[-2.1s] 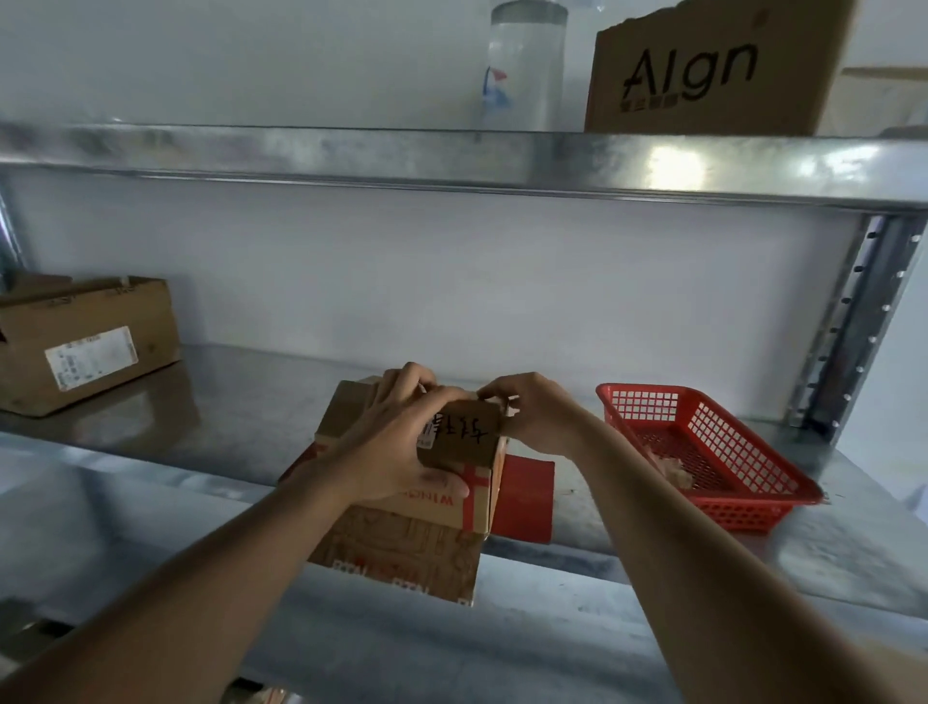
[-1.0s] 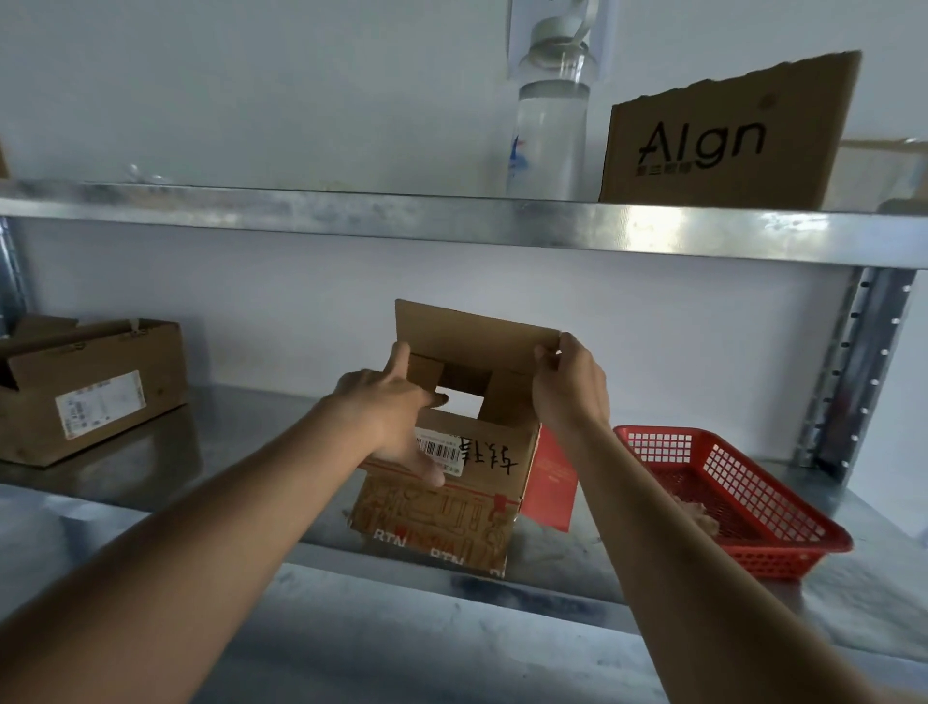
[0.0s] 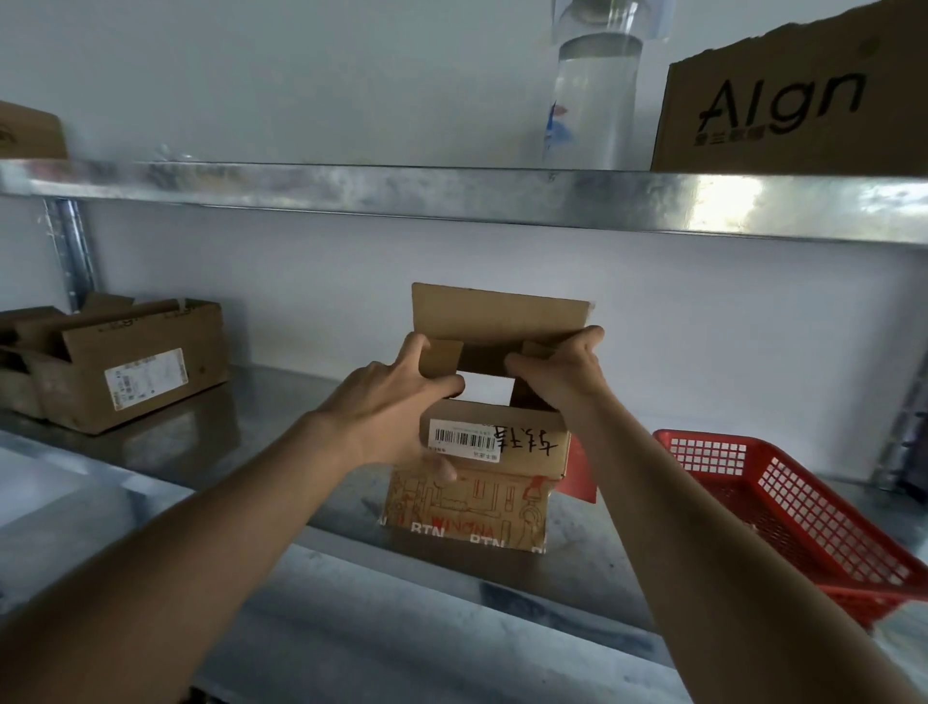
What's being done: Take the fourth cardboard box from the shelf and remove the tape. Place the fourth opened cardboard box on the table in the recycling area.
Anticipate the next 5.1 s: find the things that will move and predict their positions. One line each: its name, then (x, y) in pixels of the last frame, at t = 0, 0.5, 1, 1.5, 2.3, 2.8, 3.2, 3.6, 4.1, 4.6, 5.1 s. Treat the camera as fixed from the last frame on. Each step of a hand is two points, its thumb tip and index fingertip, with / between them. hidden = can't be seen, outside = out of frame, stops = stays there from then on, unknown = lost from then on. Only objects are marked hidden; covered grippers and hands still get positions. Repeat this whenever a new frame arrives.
cardboard box with red stripes: (486, 428) (504, 439) (501, 424) (482, 415) (478, 432) (479, 491) (470, 505) (469, 512) (480, 518) (585, 624) outside
left hand: (465, 485)/(457, 388) (446, 474)/(471, 425) (438, 411)/(405, 391) (394, 380)/(355, 364) (388, 386)/(391, 362) (426, 472)/(414, 448) (455, 511)/(457, 473) (405, 506)/(399, 465) (409, 518)/(400, 454) (486, 625)/(460, 510) outside
right hand: (510, 361)/(566, 341) (551, 358)/(569, 371) (604, 338)/(595, 362) (548, 395)/(590, 369) (552, 394)/(586, 376) (518, 484)/(535, 474) (485, 510)/(490, 473) (520, 525)/(543, 489) (548, 558)/(602, 515) outside/(818, 661) outside

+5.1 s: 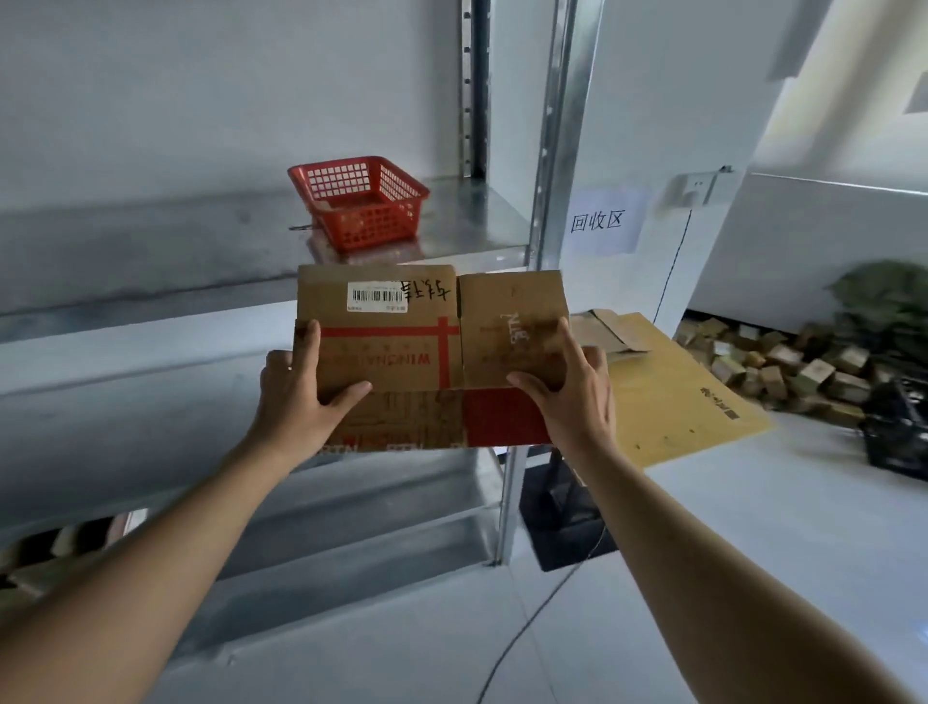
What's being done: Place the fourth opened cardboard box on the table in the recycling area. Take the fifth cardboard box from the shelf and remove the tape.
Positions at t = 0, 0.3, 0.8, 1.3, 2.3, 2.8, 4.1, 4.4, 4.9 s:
cardboard box with red stripes: (432, 360) (568, 387) (680, 378) (680, 339) (609, 339) (595, 339) (597, 335) (588, 343) (588, 343)
left hand: (366, 384)/(308, 319) (501, 402)/(450, 340) (629, 385)/(586, 338) (640, 345)/(603, 314) (592, 349)/(561, 339) (584, 346)/(573, 333) (589, 348)/(580, 326) (603, 326)/(588, 314) (645, 286)/(627, 267)
right hand: (508, 373)/(564, 317) (639, 407)/(694, 364) (749, 398)/(795, 370) (733, 349)/(763, 330) (638, 337)/(637, 322) (619, 343)/(609, 327) (612, 343)/(602, 332) (611, 317)/(605, 311) (661, 271)/(648, 260)

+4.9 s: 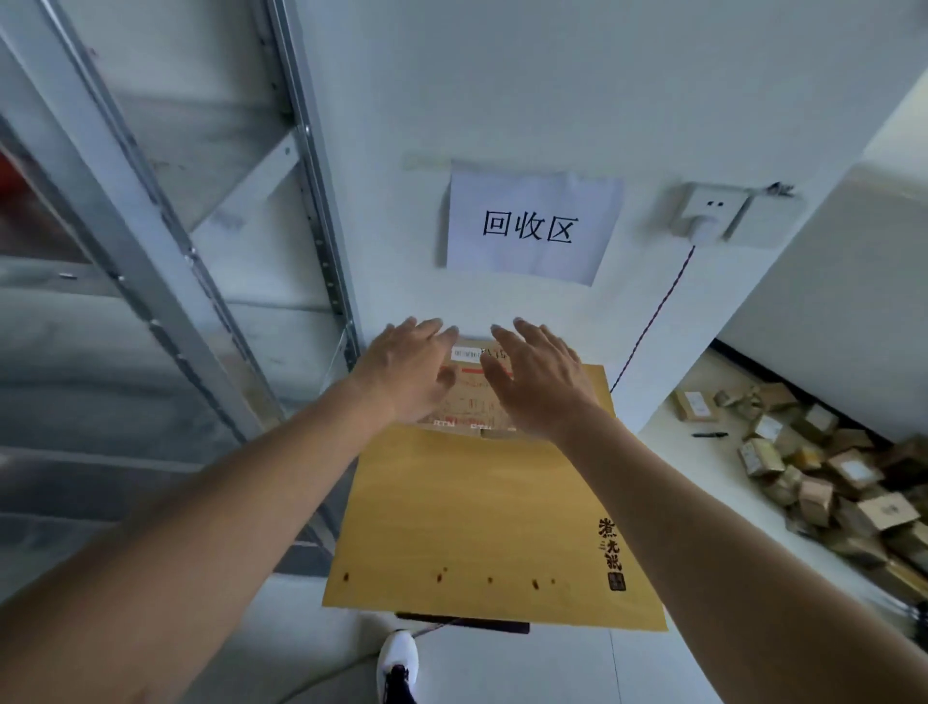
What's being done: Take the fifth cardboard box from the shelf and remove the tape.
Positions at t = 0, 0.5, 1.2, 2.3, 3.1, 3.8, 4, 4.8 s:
left hand: (457, 369)/(455, 323) (284, 450)/(259, 371) unknown
right hand: (484, 353)/(497, 322) (333, 440)/(355, 342) unknown

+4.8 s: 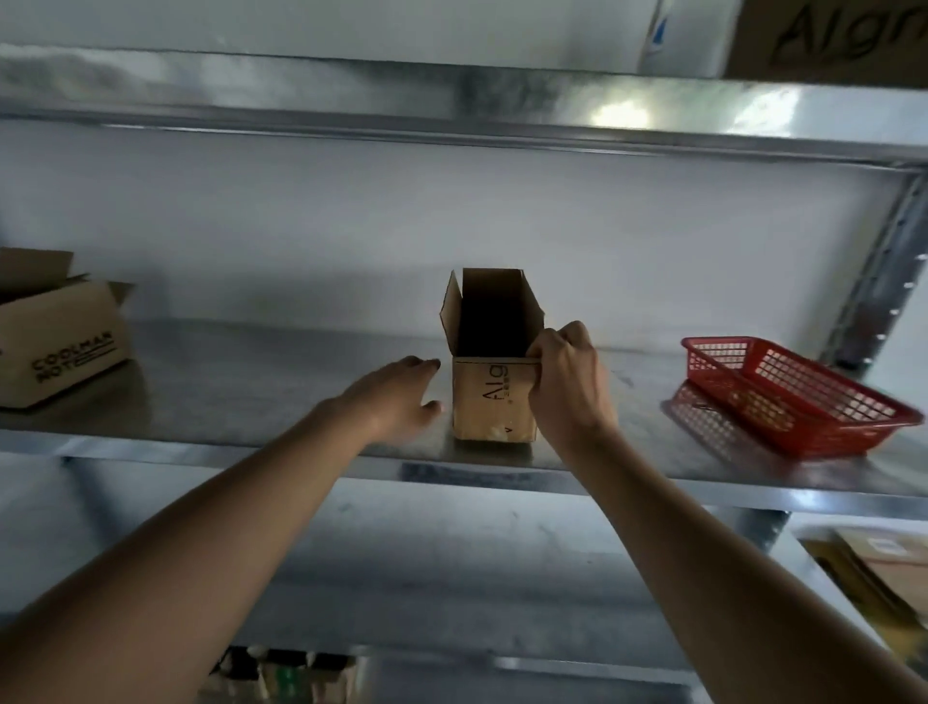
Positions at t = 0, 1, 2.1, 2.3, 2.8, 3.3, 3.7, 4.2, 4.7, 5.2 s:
narrow Algn cardboard box with white label: (493, 360) (561, 360) (510, 359) (521, 380) (518, 398) stops
strip of clear tape: hidden hidden (539, 322) (557, 360) (558, 382) (558, 382) (570, 369) (573, 359) (570, 365) (566, 370)
left hand: (443, 397)/(441, 351) (529, 409)/(515, 374) (530, 371)/(522, 303) (554, 399)/(562, 333) (562, 420)/(567, 351) (554, 420)/(561, 354) (561, 404)/(561, 360) (561, 373)/(561, 358) (556, 373)/(564, 363) (565, 373)/(557, 365)
right hand: (557, 377)/(538, 358) (542, 393)/(531, 325) (516, 403)/(552, 373) (557, 421)/(567, 421) (576, 380)/(573, 376) (583, 374)/(585, 365) (583, 350)/(584, 341) (584, 353)/(592, 342) (582, 353)/(574, 352) (581, 364)/(571, 370)

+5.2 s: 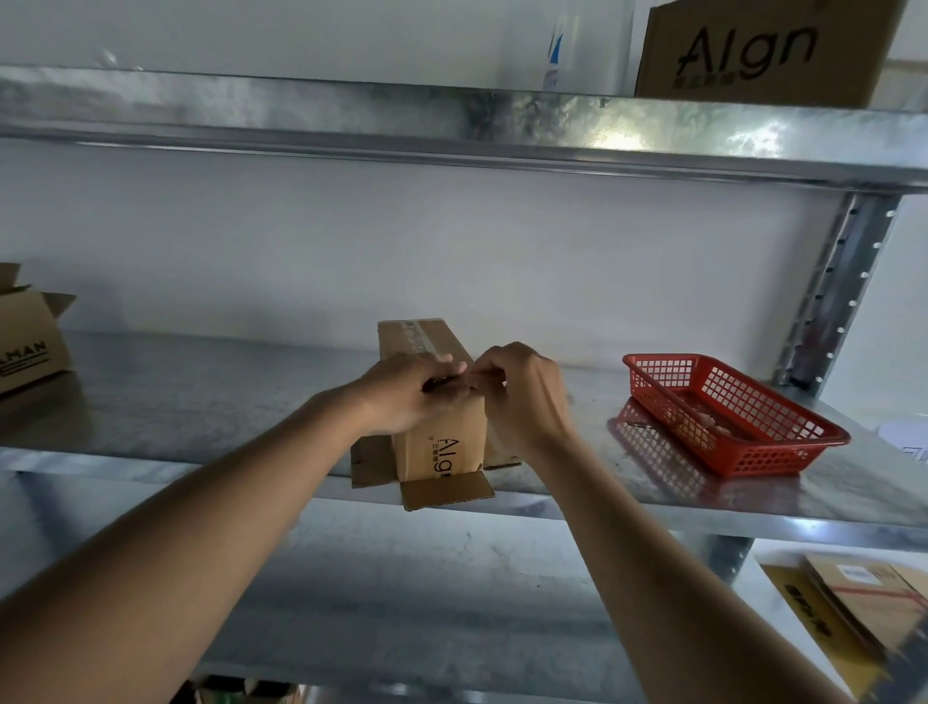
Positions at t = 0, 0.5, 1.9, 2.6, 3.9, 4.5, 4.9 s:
narrow Algn cardboard box with white label: (431, 411) (415, 410) (394, 397) (399, 401) (379, 402) (376, 402) (386, 402)
strip of clear tape: (468, 383) (443, 383) (444, 378) (449, 379) (467, 372) (467, 381) (480, 373)
left hand: (467, 386)/(468, 379) (447, 400)/(459, 376) (432, 355)/(448, 351) (445, 353)/(452, 346) (441, 347)/(450, 338) (444, 348)/(451, 339) (469, 346)/(462, 343)
right hand: (483, 377)/(474, 383) (446, 372)/(443, 359) (461, 369)/(460, 383) (469, 385)/(462, 385) (483, 369)/(487, 367) (475, 384)/(475, 384) (497, 388)/(486, 378)

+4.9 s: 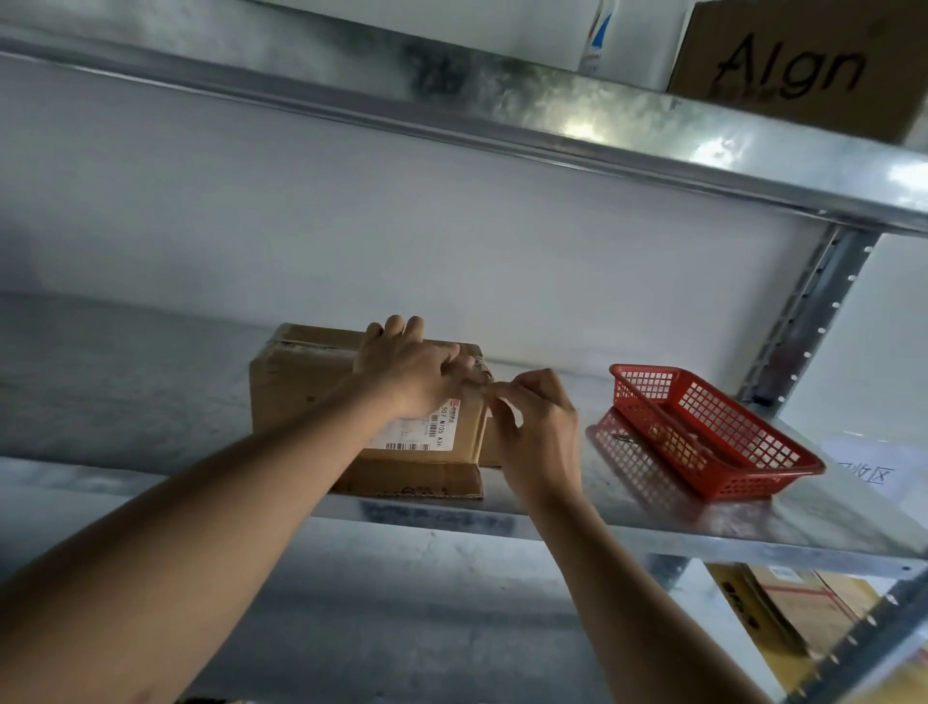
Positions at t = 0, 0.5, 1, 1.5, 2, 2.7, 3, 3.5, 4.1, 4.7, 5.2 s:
narrow Algn cardboard box with white label: (371, 406) (388, 407) (399, 405) (394, 407) (398, 399) (447, 409) (497, 418) (546, 434) (537, 437) (556, 437) (554, 438)
strip of clear tape: (481, 383) (492, 385) (494, 382) (500, 379) (505, 378) (552, 371) (630, 371) hidden hidden hidden hidden
left hand: (470, 352)/(457, 344) (457, 370)/(465, 350) (478, 368)/(473, 348) (473, 367)/(474, 346) (473, 360)/(476, 345) (527, 363)/(516, 352) (570, 367)/(548, 364) (595, 377)/(574, 357) (554, 364)/(525, 354) (604, 390)/(571, 370) (600, 393)/(570, 370)
right hand: (498, 401)/(488, 390) (490, 392)/(500, 384) (505, 385)/(500, 400) (520, 390)/(507, 386) (515, 385)/(502, 385) (560, 374)/(557, 361) (636, 373)/(633, 363) (687, 418)/(696, 409) (624, 380)/(603, 382) (619, 447)/(642, 403) (642, 422)/(644, 417)

